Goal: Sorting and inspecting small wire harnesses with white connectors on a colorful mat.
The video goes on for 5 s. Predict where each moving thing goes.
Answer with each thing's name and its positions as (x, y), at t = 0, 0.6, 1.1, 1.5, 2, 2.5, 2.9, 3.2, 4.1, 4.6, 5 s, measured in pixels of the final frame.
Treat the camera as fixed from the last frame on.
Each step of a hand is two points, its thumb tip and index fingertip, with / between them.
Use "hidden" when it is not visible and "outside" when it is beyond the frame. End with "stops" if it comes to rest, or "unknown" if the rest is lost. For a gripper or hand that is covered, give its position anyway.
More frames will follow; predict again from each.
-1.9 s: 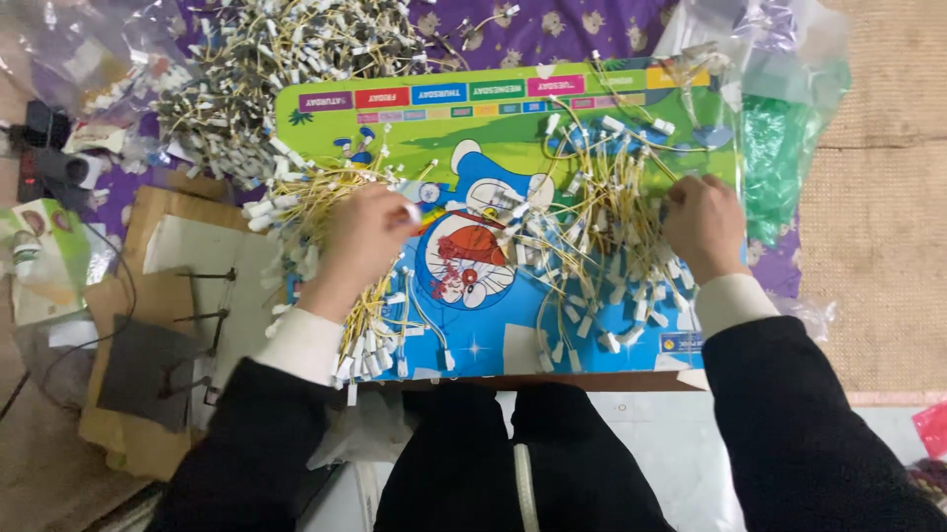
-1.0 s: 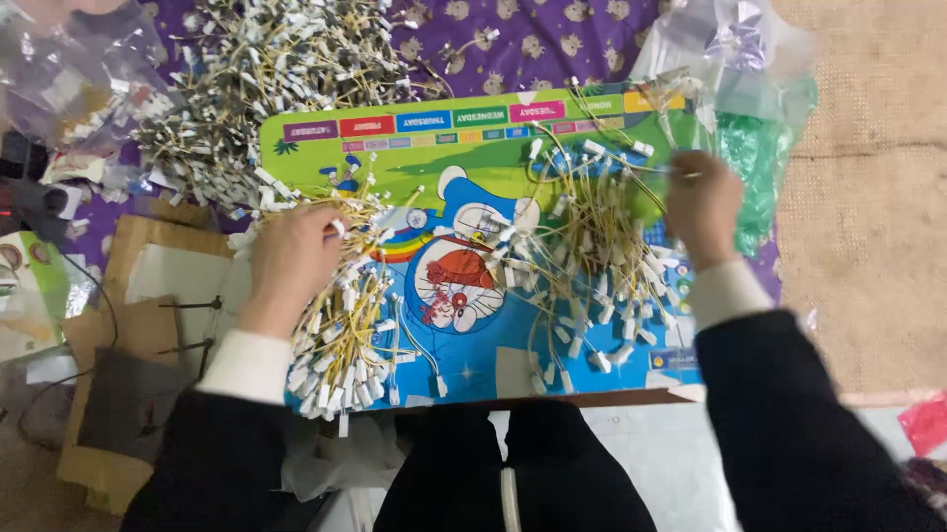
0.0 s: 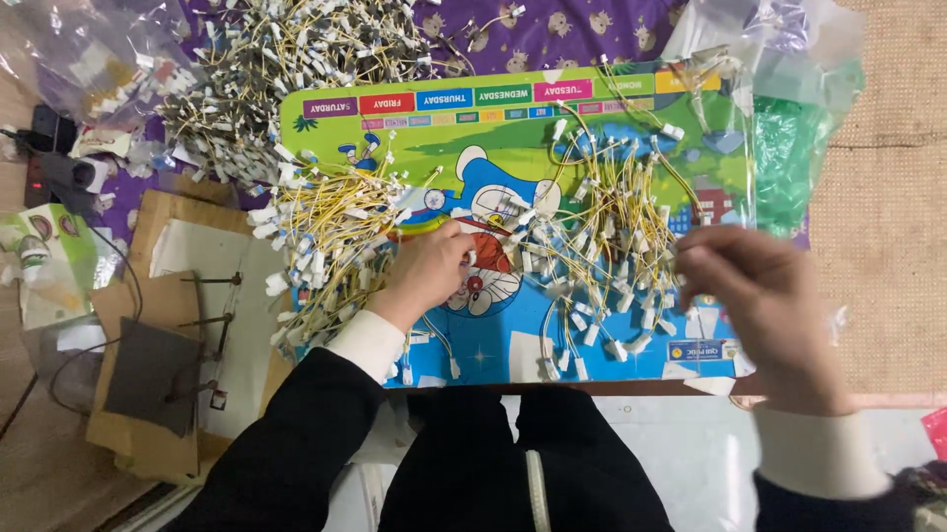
small white plastic connector piece: (471, 257) (488, 269) (487, 295) (483, 304) (488, 328) (515, 317) (520, 321) hidden hidden (485, 295) (477, 297)
yellow wire harness with white connectors: (691, 303) (531, 302) (538, 315) (540, 326) (540, 335) (539, 330) (530, 316) (380, 217) hidden hidden hidden
yellow wire harness with white connectors: hidden hidden hidden hidden hidden hidden hidden hidden (641, 300) (524, 304) (528, 305)
left hand: (466, 266)/(470, 253) (512, 271)/(512, 269) (531, 287)/(539, 286) (525, 297)/(536, 292) (525, 308)/(536, 308) (511, 315)/(537, 296) (527, 325)/(533, 302) (386, 215)/(385, 200) (464, 297)/(474, 286) (514, 287)/(516, 293) (516, 289)/(524, 284)
right hand: (682, 257)/(678, 255) (519, 277)/(513, 286) (536, 291)/(529, 292) (533, 300)/(532, 295) (534, 310)/(533, 315) (532, 315)/(529, 320) (529, 314)/(522, 317) (661, 209)/(662, 198) (642, 277)/(638, 276) (517, 290)/(511, 302) (525, 290)/(517, 290)

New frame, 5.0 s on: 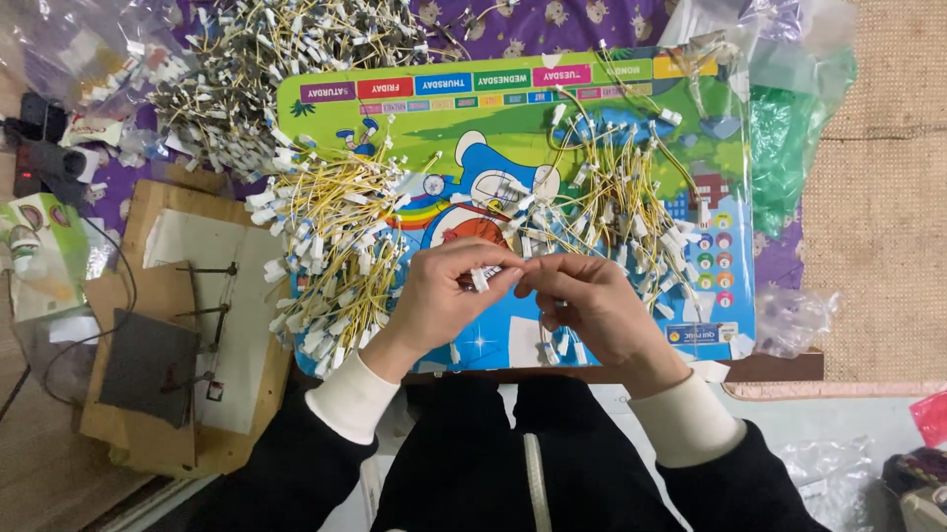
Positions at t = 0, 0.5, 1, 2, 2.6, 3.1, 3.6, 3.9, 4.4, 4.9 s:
small white plastic connector piece: (479, 279) (496, 309) (477, 311) hidden (508, 307) (322, 216) (445, 284) (456, 291) (466, 283) (476, 296)
yellow wire harness with white connectors: (530, 288) (534, 301) (524, 293) (473, 329) (473, 325) (356, 230) hidden hidden hidden hidden
yellow wire harness with white connectors: hidden hidden hidden hidden hidden (642, 308) (636, 308) (655, 294) (489, 317) (516, 287)
left hand: (518, 272)/(526, 267) (513, 281)/(530, 285) (508, 350)/(521, 268) (529, 296)/(534, 281) (513, 291)/(521, 282) (365, 221)/(355, 223) (447, 294)/(455, 282) (449, 307)/(460, 288) (515, 279)/(519, 277) (521, 278)/(529, 272)
right hand: (527, 273)/(518, 274) (533, 286)/(527, 292) (535, 292)/(530, 295) (516, 298)/(514, 316) (511, 305)/(506, 315) (649, 314)/(626, 298) (638, 302)/(633, 292) (673, 279)/(681, 277) (516, 280)/(513, 288) (525, 278)/(520, 283)

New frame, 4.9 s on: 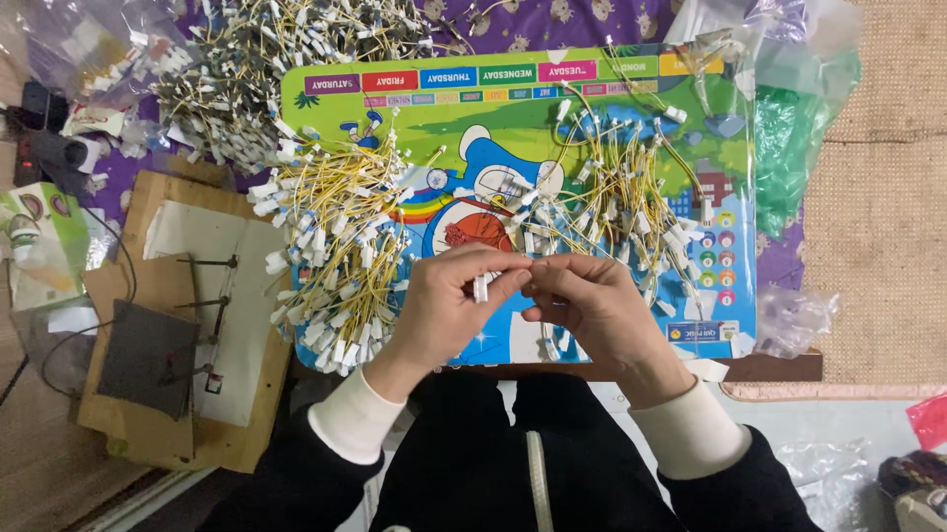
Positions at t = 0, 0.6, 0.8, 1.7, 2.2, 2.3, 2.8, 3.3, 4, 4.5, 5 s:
small white plastic connector piece: (481, 288) (494, 308) (475, 296) (488, 307) (517, 311) (518, 310) hidden hidden (499, 284) (481, 288) (486, 285)
yellow wire harness with white connectors: (521, 281) (527, 285) (522, 290) (519, 293) (480, 324) (480, 324) (368, 224) hidden hidden hidden hidden
yellow wire harness with white connectors: hidden hidden hidden hidden hidden hidden (560, 202) (595, 222) (522, 277) (514, 293) (494, 320)
left hand: (527, 271)/(534, 266) (522, 287)/(537, 284) (514, 290)/(522, 285) (518, 365)/(528, 275) (521, 317)/(529, 293) (523, 315)/(529, 291) (375, 222)/(373, 208) (480, 274)/(488, 262) (527, 264)/(531, 261) (525, 281)/(531, 273) (532, 296)/(539, 282)
right hand: (530, 271)/(524, 277) (538, 266)/(527, 270) (526, 294)/(524, 285) (541, 285)/(535, 292) (524, 301)/(518, 311) (522, 303)/(517, 312) (561, 203)/(560, 197) (599, 215)/(599, 204) (540, 265)/(531, 269) (543, 267)/(525, 266) (546, 266)/(544, 273)

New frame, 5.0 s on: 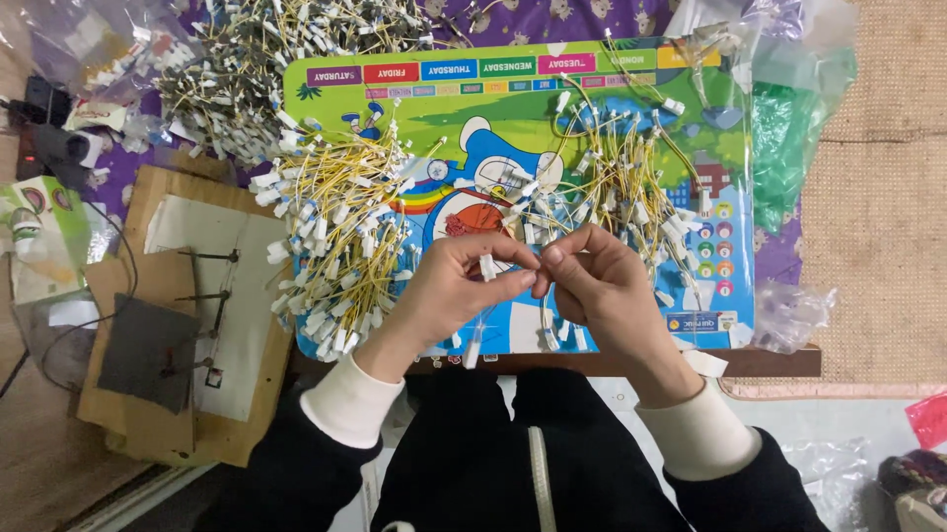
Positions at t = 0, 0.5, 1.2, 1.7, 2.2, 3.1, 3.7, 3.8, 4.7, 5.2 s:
small white plastic connector piece: (488, 267) (477, 265) (498, 286) (511, 276) (519, 289) (359, 181) (462, 228) (464, 227) (471, 234) (477, 241)
yellow wire harness with white connectors: (496, 303) (527, 271) (533, 281) (528, 270) (525, 284) (372, 206) hidden hidden hidden hidden
yellow wire harness with white connectors: hidden hidden hidden hidden hidden (583, 112) (629, 114) (655, 137) (676, 286) (534, 273)
left hand: (534, 278)/(540, 265) (524, 278)/(529, 266) (530, 270)/(546, 275) (512, 272)/(537, 240) (524, 291)/(532, 268) (375, 197)/(364, 182) (457, 238)/(462, 227) (456, 233)/(458, 224) (475, 248)/(481, 239) (521, 255)/(517, 248)
right hand: (547, 250)/(545, 257) (540, 274)/(538, 274) (536, 276)/(535, 285) (545, 275)/(540, 276) (525, 286)/(520, 284) (589, 117)/(589, 102) (651, 119)/(652, 103) (672, 133)/(676, 124) (680, 268)/(678, 256) (543, 267)/(536, 266)

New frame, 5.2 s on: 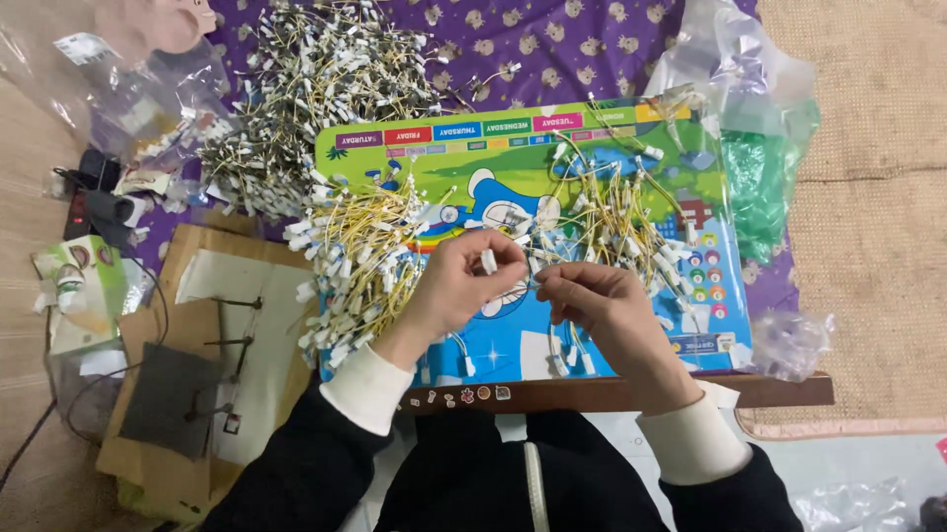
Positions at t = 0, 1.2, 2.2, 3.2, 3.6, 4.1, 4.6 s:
small white plastic connector piece: (488, 262) (483, 313) (499, 325) (465, 271) (458, 260) (470, 262) (491, 265)
yellow wire harness with white connectors: (539, 288) (516, 309) (519, 311) (398, 239) hidden hidden hidden
yellow wire harness with white connectors: hidden hidden hidden (599, 117) (588, 107) (693, 131) (528, 253)
left hand: (526, 272)/(523, 267) (506, 303)/(516, 300) (500, 323)/(523, 295) (405, 244)/(399, 227) (454, 265)/(461, 255) (480, 257)/(478, 253) (514, 252)/(529, 249)
right hand: (546, 282)/(540, 283) (522, 309)/(516, 306) (536, 311)/(528, 316) (614, 135)/(612, 131) (598, 104)/(592, 108) (697, 119)/(692, 109) (527, 262)/(535, 249)

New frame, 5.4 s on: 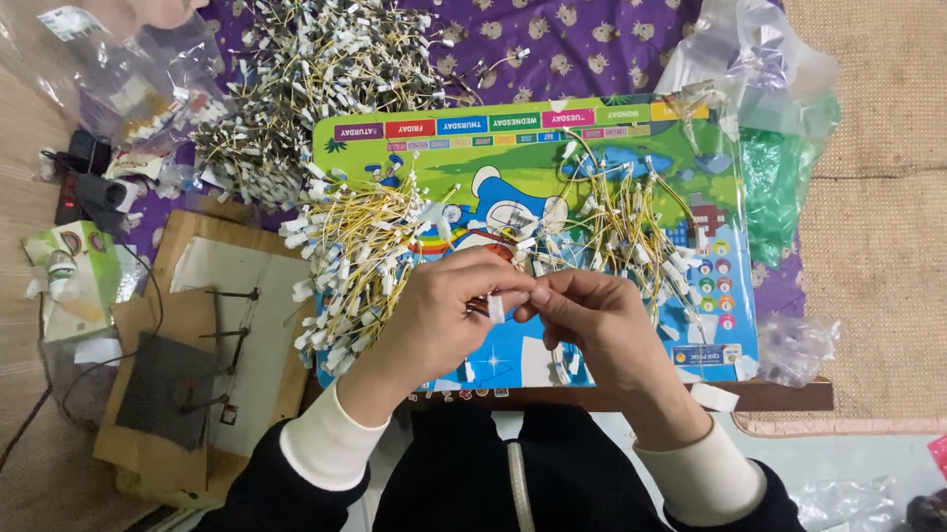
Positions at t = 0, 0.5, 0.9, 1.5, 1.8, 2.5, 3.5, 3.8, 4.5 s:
small white plastic connector piece: (496, 309) (507, 293) (519, 296) (422, 211) (467, 244) (458, 237) (479, 276) (477, 286) (485, 302)
yellow wire harness with white connectors: (533, 291) (527, 278) (526, 272) (413, 226) hidden hidden hidden hidden hidden
yellow wire harness with white connectors: hidden hidden hidden (617, 165) (632, 149) (520, 253) (518, 257) (519, 274) (523, 278)
left hand: (523, 290)/(534, 290) (500, 293)/(525, 262) (519, 300)/(527, 275) (433, 228)/(429, 201) (456, 253)/(465, 247) (471, 238)/(479, 244) (515, 273)/(522, 260) (512, 278)/(519, 273) (514, 276)/(524, 278)
right hand: (526, 291)/(518, 298) (534, 288)/(527, 293) (526, 288)/(520, 291) (621, 167)/(616, 163) (641, 143)/(639, 137) (529, 251)/(527, 248) (532, 256)/(519, 262) (527, 275)/(519, 275) (523, 271)/(520, 281)

